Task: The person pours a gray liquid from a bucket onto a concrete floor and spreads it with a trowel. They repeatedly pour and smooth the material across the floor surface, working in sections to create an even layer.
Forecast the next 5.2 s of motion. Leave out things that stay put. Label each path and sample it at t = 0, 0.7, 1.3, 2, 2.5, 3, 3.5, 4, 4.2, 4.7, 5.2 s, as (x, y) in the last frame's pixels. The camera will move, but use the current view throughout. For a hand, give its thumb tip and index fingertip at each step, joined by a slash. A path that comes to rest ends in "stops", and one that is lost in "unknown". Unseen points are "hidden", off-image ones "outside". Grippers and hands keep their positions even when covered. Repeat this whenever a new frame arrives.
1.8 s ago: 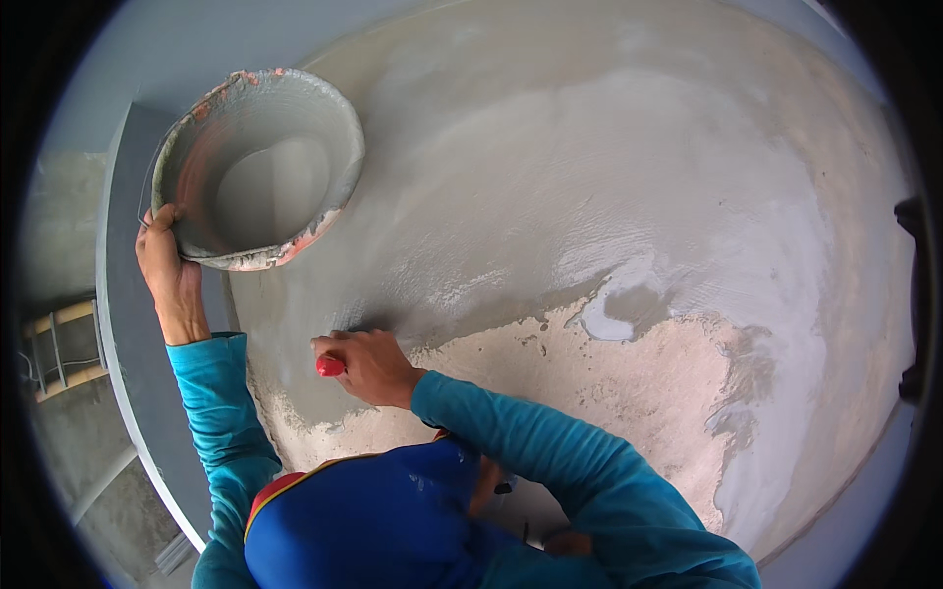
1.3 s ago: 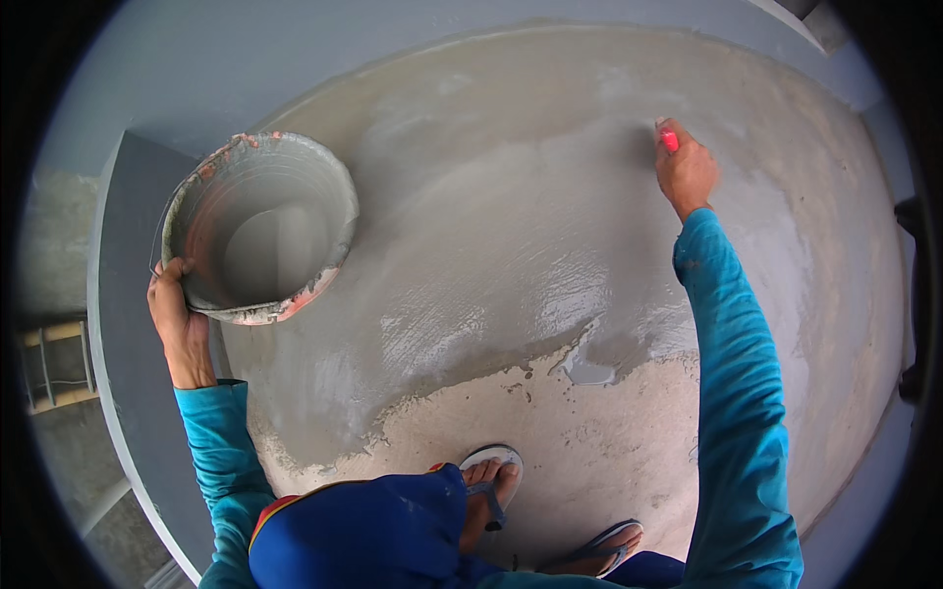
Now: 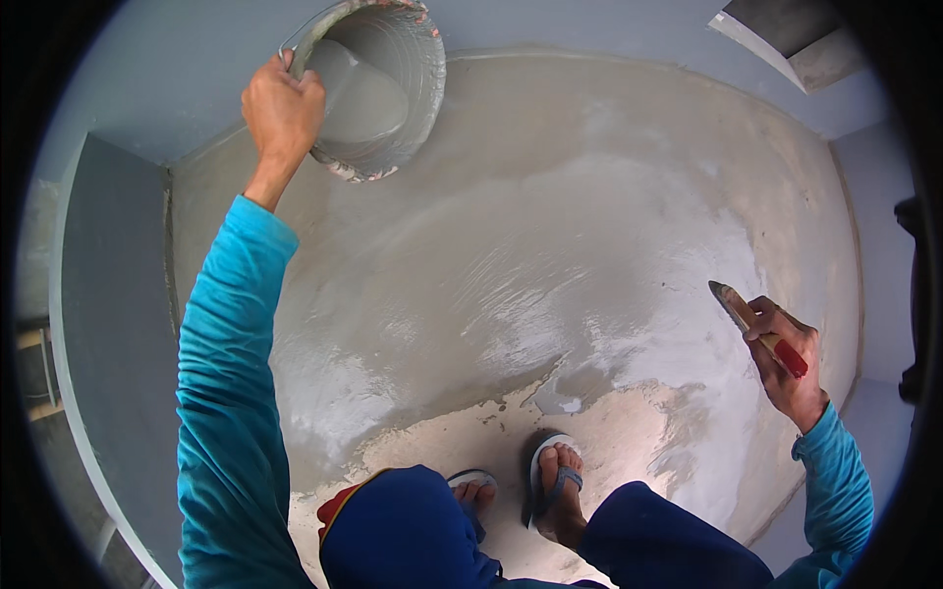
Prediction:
cement-coated bucket: (368, 88) (370, 89) (358, 96) (204, 378) (193, 471) (192, 468) (211, 506) (239, 560) stops
wide brush with red-tipped wooden handle: (753, 327) (573, 153) (612, 130) (392, 199) (342, 147) (382, 65) (266, 346) (279, 312) (242, 415) (273, 281) (384, 189)
left hand: (305, 75)/(291, 63) (327, 64)/(316, 57) (284, 82)/(269, 81) (155, 437)/(153, 424) (162, 533)/(158, 522) (165, 533)/(156, 518) (189, 566)/(179, 552) outside outside outside outside
right hand: (752, 338)/(756, 334) (559, 154)/(567, 147) (592, 123)/(602, 119) (393, 209)/(393, 211) (350, 147)/(329, 149) (369, 71)/(369, 70) (255, 359)/(263, 349) (286, 310)/(271, 316) (245, 406)/(244, 402) (276, 281)/(266, 288) (367, 195)/(378, 184)

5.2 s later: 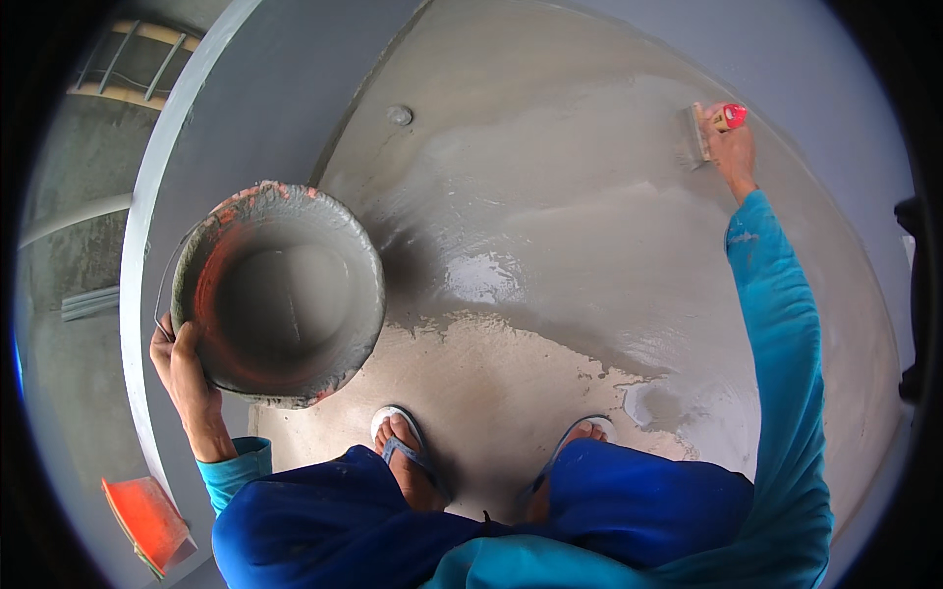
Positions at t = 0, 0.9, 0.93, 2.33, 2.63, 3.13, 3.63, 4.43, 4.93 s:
cement-coated bucket: (276, 294) (290, 274) (293, 274) (244, 391) (241, 384) (232, 413) (234, 423) (242, 437) (253, 441)
wide brush with red-tipped wooden handle: (710, 127) (541, 260) (534, 258) (300, 210) (299, 227) (252, 304) (281, 218) (255, 303) (277, 237)
left hand: (195, 320)/(198, 305) (238, 315)/(222, 314) (239, 313)/(223, 310) (202, 423)/(199, 410) (208, 417)/(206, 407) (209, 442)/(206, 430) (214, 452)/(212, 444) (227, 472)/(226, 464) (239, 474)/(240, 469)
right hand: (697, 119)/(706, 120) (523, 260)/(528, 262) (521, 260)/(526, 262) (303, 209)/(293, 215) (301, 231)/(302, 233) (260, 307)/(250, 309) (276, 210)/(282, 205) (255, 294)/(254, 290) (271, 232)/(277, 225)

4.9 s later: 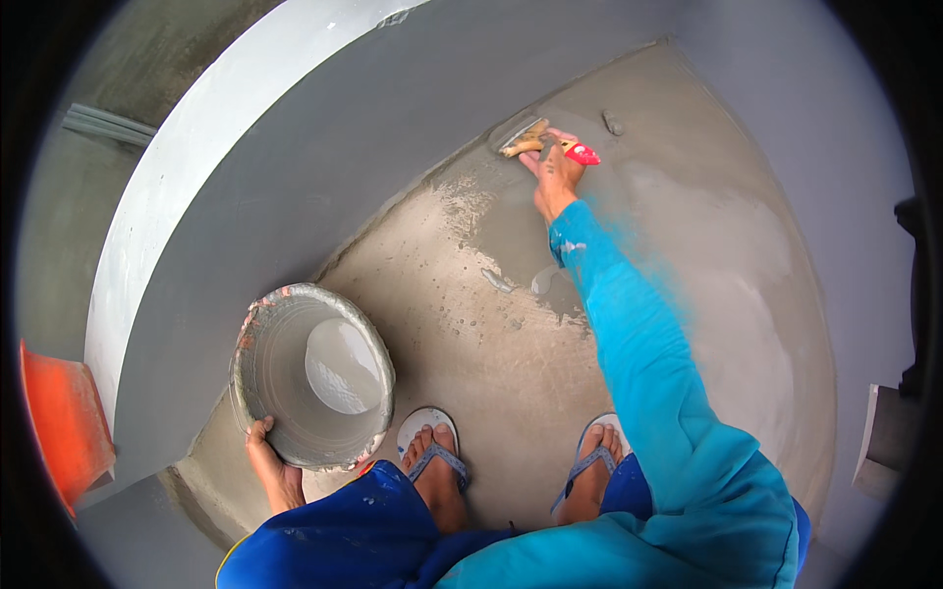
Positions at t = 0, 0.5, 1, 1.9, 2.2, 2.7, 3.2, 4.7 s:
wide brush with red-tipped wooden handle: (542, 143) (553, 170) (529, 205) (505, 188) (401, 246) (390, 249) (517, 160) (655, 106)
right hand: (546, 134)/(548, 132) (567, 170)/(562, 158) (524, 202)/(527, 200) (513, 182)/(525, 180) (410, 232)/(412, 228) (397, 241)/(404, 236) (517, 152)/(529, 150) (643, 101)/(650, 103)

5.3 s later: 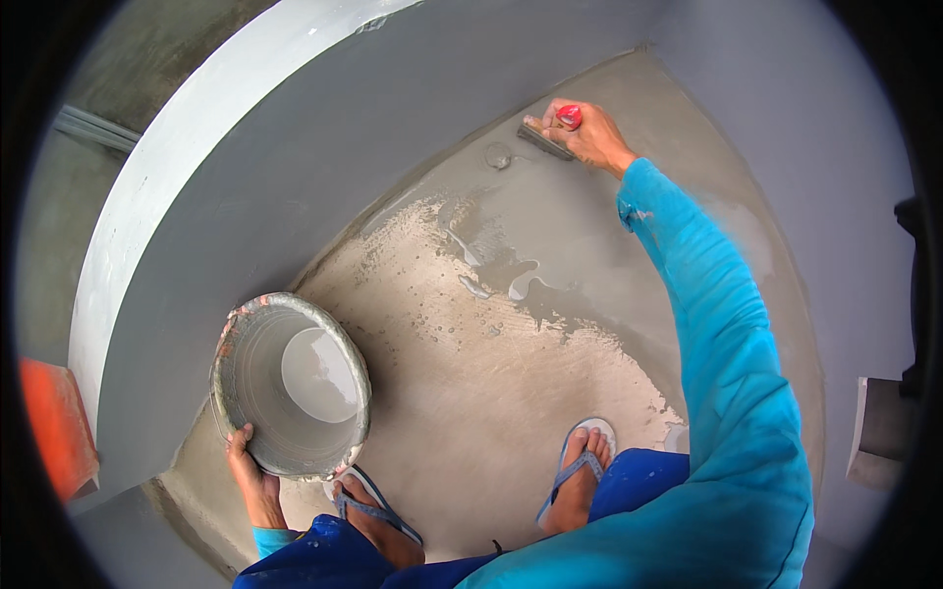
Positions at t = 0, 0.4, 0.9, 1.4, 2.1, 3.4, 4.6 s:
cement-coated bucket: (290, 386) (299, 376) (277, 404) (261, 413) (245, 425) (222, 432) (217, 435)
wide brush with red-tipped wooden handle: (554, 131) (498, 154) (523, 167) (479, 167) (446, 386) (420, 395) (420, 395)
small gray stone: (498, 156) (390, 282) (390, 282) (390, 282) (390, 282) (293, 330) hidden
left hand: (247, 427)/(247, 413) (246, 419)/(246, 403) (237, 455)/(234, 437) (224, 457)/(220, 444) (210, 459)/(208, 445) (196, 464)/(194, 450) (41, 316)/(32, 304)
right hand: (544, 134)/(548, 130) (488, 168)/(495, 161) (522, 177)/(519, 167) (455, 166)/(461, 160) (410, 439)/(401, 430) (302, 342)/(311, 297) unknown

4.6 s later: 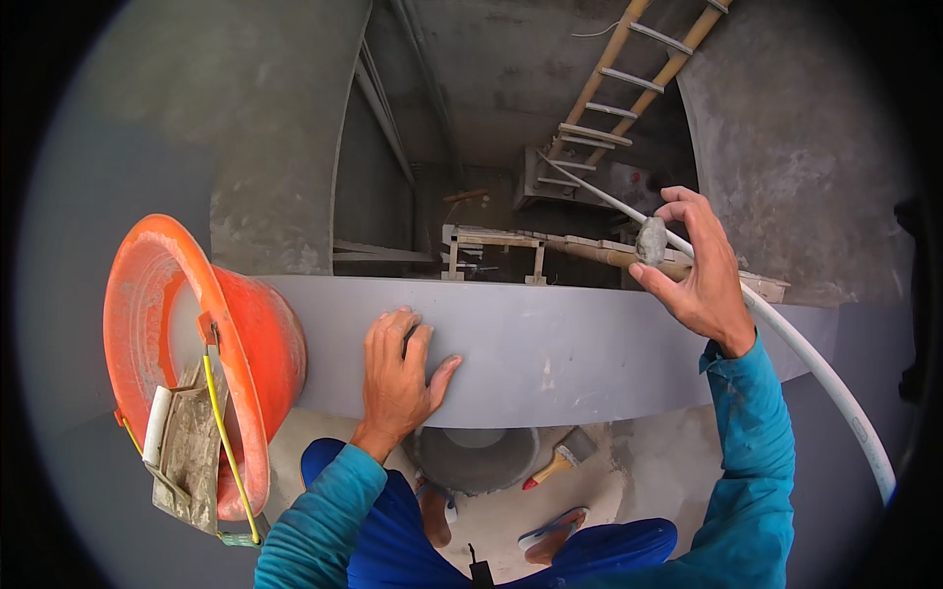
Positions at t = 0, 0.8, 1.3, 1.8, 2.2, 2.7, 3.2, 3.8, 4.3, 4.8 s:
cement-coated bucket: (474, 454) (474, 454) (474, 454) (474, 454) (474, 454) (501, 455) (466, 461) (446, 457) (467, 468) (490, 469)
wide brush with red-tipped wooden handle: (561, 458) (561, 458) (561, 458) (561, 458) (561, 458) (579, 467) (572, 413) (513, 417) (648, 448) (650, 471)
left hand: (448, 362)/(429, 332) (470, 381)/(457, 361) (465, 424)/(458, 409) (477, 417)/(477, 406) (449, 493)/(449, 488) (466, 484)/(471, 475) (437, 491)/(437, 478) (417, 481)/(416, 470) (439, 492)/(438, 485) (471, 496)/(473, 486)
right hand: (643, 272)/(669, 222) (666, 350)/(695, 315) (582, 518)/(604, 508) (571, 497)/(580, 479) (579, 489)/(576, 483) (573, 500)/(576, 500) (577, 448)/(583, 444) (522, 457)/(519, 455) (636, 469)/(640, 468) (652, 487)/(654, 489)

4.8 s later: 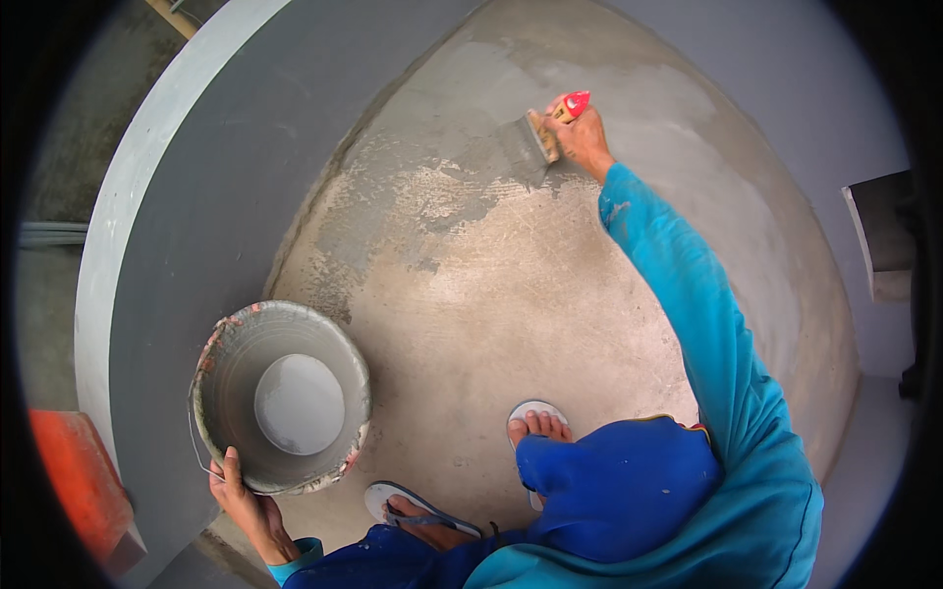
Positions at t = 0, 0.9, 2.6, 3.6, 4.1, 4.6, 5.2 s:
cement-coated bucket: (281, 398) (288, 408) (359, 297) (359, 289) (360, 289) (370, 281) (434, 171)
wide brush with red-tipped wooden handle: (550, 131) (516, 160) (336, 295) (359, 246) (347, 304) (366, 301) (487, 163)
left hand: (226, 451)/(227, 437) (230, 459)/(232, 448) (283, 326)/(275, 344) (291, 306)/(279, 325) (282, 315)/(277, 329) (297, 300)/(282, 317) (429, 162)/(415, 150)
right hand: (539, 115)/(550, 114) (498, 161)/(509, 157) (332, 331)/(330, 322) (355, 277)/(351, 273) (342, 348)/(342, 338) (370, 332)/(364, 329) (528, 193)/(530, 184)

